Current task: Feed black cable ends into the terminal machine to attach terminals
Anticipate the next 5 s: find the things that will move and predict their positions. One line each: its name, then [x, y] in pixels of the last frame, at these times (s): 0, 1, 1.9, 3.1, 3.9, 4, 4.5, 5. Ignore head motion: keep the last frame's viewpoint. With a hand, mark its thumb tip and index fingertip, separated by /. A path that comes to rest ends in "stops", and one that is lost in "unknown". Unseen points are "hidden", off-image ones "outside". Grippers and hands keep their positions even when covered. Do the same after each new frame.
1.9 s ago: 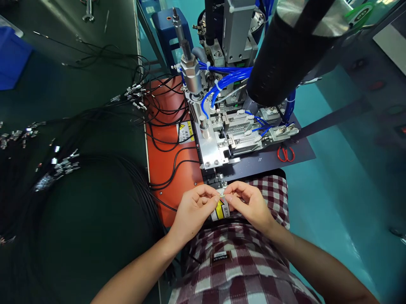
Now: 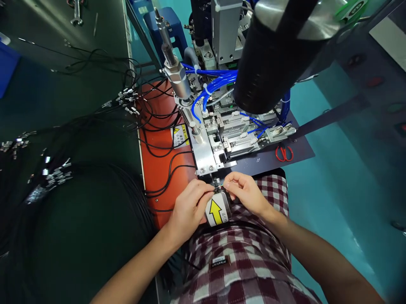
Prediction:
left hand: [209, 193]/[215, 191] [207, 190]/[215, 181] stops

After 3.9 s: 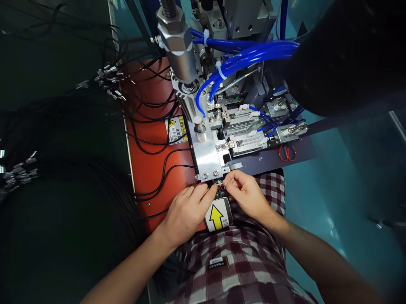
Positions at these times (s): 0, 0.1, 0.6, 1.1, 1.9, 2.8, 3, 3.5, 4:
right hand: [225, 181]/[226, 187] [225, 181]/[226, 186] [225, 181]/[226, 186] [224, 181]/[226, 185] [225, 181]/[226, 185] [220, 181]/[222, 186] [223, 178]/[225, 184] [222, 177]/[225, 184] [222, 189]/[223, 194]

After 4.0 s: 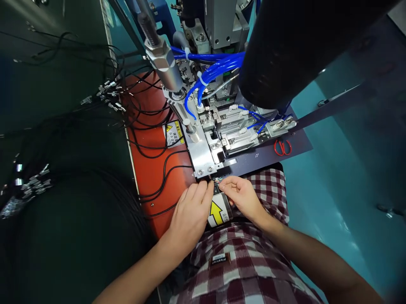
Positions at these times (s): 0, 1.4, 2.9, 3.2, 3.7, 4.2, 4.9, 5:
black cable: [161, 212] [163, 210] [154, 222] [150, 218] [139, 196] [146, 199] stops
black cable: hidden hidden hidden hidden hidden [155, 265] [154, 231] [154, 231]
left hand: [204, 197]/[213, 182] [207, 196]/[215, 182] [191, 215]/[192, 194] [190, 215]/[188, 194] [180, 184]/[182, 168] [180, 256]/[186, 249] [218, 217]/[226, 215] [217, 212]/[225, 213]
right hand: [219, 185]/[221, 190] [221, 175]/[223, 182] [221, 177]/[224, 183] [225, 174]/[225, 179] [246, 175]/[242, 179] [246, 214]/[244, 217] [232, 208]/[228, 200] [235, 201]/[230, 198]

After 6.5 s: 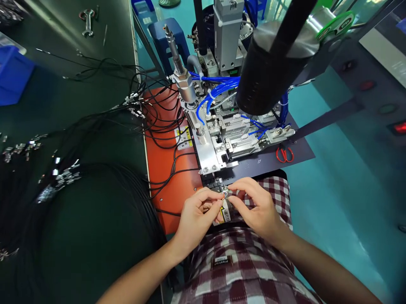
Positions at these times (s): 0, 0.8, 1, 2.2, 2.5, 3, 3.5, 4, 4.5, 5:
left hand: [226, 201]/[225, 199] [224, 200]/[225, 188] [225, 200]/[224, 189] [220, 195]/[219, 195] [219, 195]/[220, 195] [219, 199]/[221, 203] [215, 193]/[216, 188] [216, 192]/[215, 197] [216, 193]/[217, 195] [219, 196]/[216, 198]
right hand: [231, 197]/[228, 193] [231, 200]/[224, 196] [231, 199]/[225, 196] [227, 194]/[225, 190] [228, 195]/[225, 195] [225, 196]/[228, 200] [217, 196]/[218, 201] [219, 200]/[220, 206] [219, 198]/[218, 204] [224, 190]/[224, 195]

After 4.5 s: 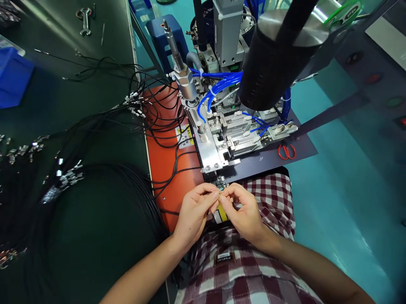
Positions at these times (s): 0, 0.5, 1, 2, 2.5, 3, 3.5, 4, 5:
left hand: [219, 190]/[219, 193] [222, 194]/[218, 196] [225, 197]/[222, 199] [226, 202]/[222, 200] [227, 203]/[222, 202] [226, 204]/[222, 202] [227, 208]/[222, 204] [229, 205]/[226, 209] [224, 195]/[222, 201]
right hand: [222, 195]/[221, 202] [227, 187]/[227, 193] [226, 193]/[228, 197] [230, 200]/[232, 204] [231, 201]/[233, 205] [229, 203]/[230, 206] [227, 204]/[230, 209] [230, 201]/[230, 206] [227, 194]/[227, 198]

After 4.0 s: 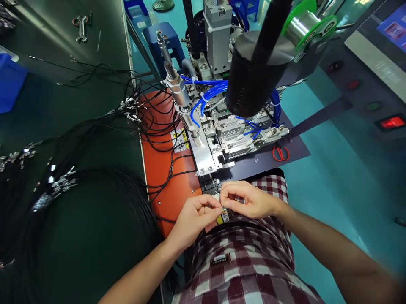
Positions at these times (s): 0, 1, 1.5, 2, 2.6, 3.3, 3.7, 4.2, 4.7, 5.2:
black cable: [164, 220] [163, 222] [164, 222] [164, 222] [164, 222] [164, 222] [163, 221] [162, 207] stops
left hand: [223, 208]/[220, 212] [218, 197]/[216, 204] [221, 200]/[217, 206] [218, 198]/[216, 204] [219, 199]/[217, 205] [218, 200]/[216, 205] [219, 200]/[218, 204] [202, 193]/[213, 185] stops
right hand: [224, 204]/[224, 208] [221, 197]/[221, 200] [220, 196]/[223, 202] [219, 196]/[218, 199] [222, 198]/[224, 203] [221, 195]/[221, 200] [220, 196]/[223, 203] [220, 179]/[225, 184] stops

